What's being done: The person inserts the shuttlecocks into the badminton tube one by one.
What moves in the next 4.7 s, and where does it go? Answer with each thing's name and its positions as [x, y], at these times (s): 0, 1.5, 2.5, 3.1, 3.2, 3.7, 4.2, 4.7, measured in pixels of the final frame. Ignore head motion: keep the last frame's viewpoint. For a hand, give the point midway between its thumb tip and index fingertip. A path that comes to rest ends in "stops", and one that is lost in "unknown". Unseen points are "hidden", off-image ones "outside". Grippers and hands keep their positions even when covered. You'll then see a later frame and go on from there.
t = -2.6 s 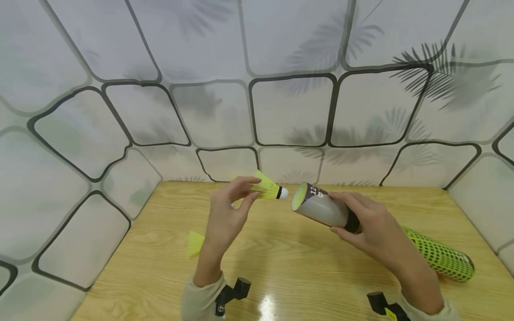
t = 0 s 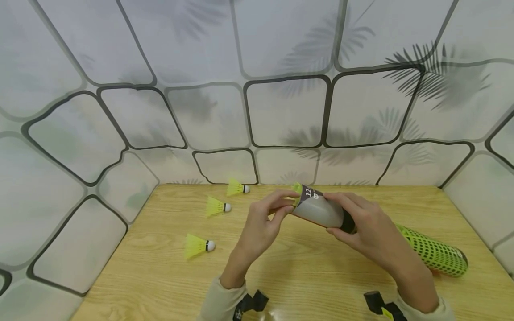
green and grey badminton tube: [333, 214] [335, 215] [336, 213] [339, 211] stops
yellow shuttlecock: [198, 246] [198, 246] [198, 246] [198, 246] [198, 246] [201, 246] [202, 238] [208, 220]
left hand: [297, 202] [299, 203] [236, 217] [198, 234] [197, 237] [193, 240] [197, 231] [202, 215]
right hand: [325, 213] [326, 213] [329, 212] [332, 210] stops

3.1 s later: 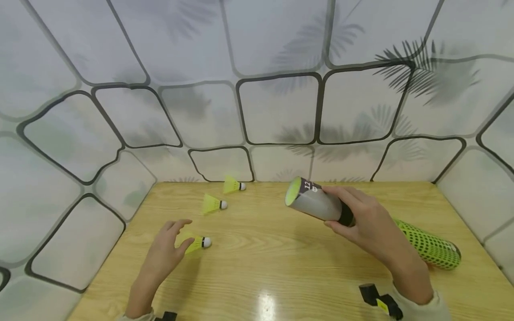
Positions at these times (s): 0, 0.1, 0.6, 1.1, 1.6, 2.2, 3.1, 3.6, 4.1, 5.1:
green and grey badminton tube: [330, 207] [331, 207] [334, 206] [333, 206] [332, 207] [331, 206] [330, 207] [326, 208] [321, 210] [317, 212]
yellow shuttlecock: [195, 243] [195, 243] [195, 242] [197, 234] [202, 217] [218, 198] [245, 189] [255, 187] [268, 193] [277, 193]
left hand: [194, 231] [192, 234] [189, 237] [193, 228] [197, 212] [212, 196] [237, 188] [246, 188] [261, 193] [276, 199]
right hand: [324, 206] [324, 205] [326, 205] [327, 204] [325, 206] [324, 206] [323, 205] [319, 208] [313, 209] [309, 210]

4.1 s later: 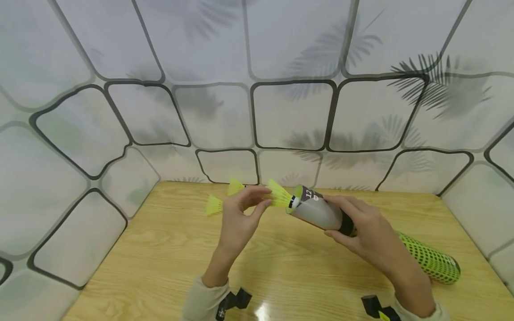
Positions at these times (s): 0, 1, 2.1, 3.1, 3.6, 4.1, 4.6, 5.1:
green and grey badminton tube: [332, 217] [328, 218] [335, 227] stops
yellow shuttlecock: [282, 197] [290, 198] [299, 206] hidden hidden hidden hidden hidden
left hand: [272, 197] [288, 203] [301, 216] [300, 215] [294, 210] [262, 198] [242, 195] [221, 195]
right hand: [324, 215] [320, 216] [326, 225] stops

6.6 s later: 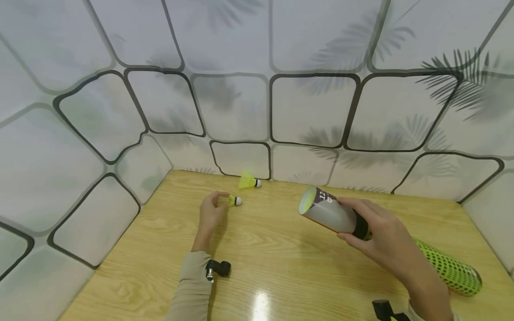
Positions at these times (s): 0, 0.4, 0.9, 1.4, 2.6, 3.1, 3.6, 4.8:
yellow shuttlecock: [231, 201] [230, 198] [233, 191] [240, 183] [259, 183] [276, 190] [284, 194] [297, 199]
left hand: [228, 199] [226, 196] [228, 189] [232, 182] [247, 182] [263, 189] [277, 194] [296, 203]

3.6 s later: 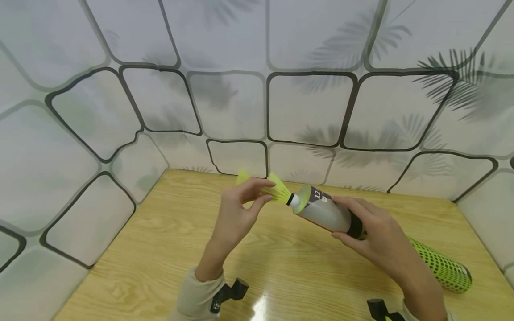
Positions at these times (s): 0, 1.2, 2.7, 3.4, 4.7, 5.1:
green and grey badminton tube: [340, 218] [335, 220] [339, 219] [338, 219] [353, 213] [354, 213]
yellow shuttlecock: [281, 193] [295, 199] [304, 195] hidden hidden hidden
left hand: [274, 193] [293, 202] [309, 205] [306, 202] [254, 180] [243, 179]
right hand: [332, 217] [326, 220] [331, 219] [330, 219] [345, 215] [346, 214]

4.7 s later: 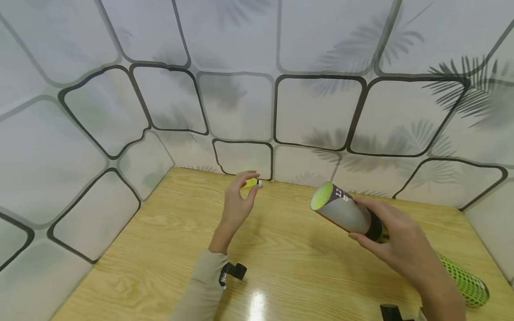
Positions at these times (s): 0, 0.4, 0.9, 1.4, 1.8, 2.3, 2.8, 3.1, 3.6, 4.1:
yellow shuttlecock: [251, 182] [251, 182] [251, 182] [252, 182] [253, 186] [254, 186] [259, 177] [264, 175] [274, 175] [284, 179]
left hand: [259, 181] [248, 180] [250, 182] [251, 185] [249, 188] [248, 183] [251, 176] [253, 174] [260, 174] [266, 179]

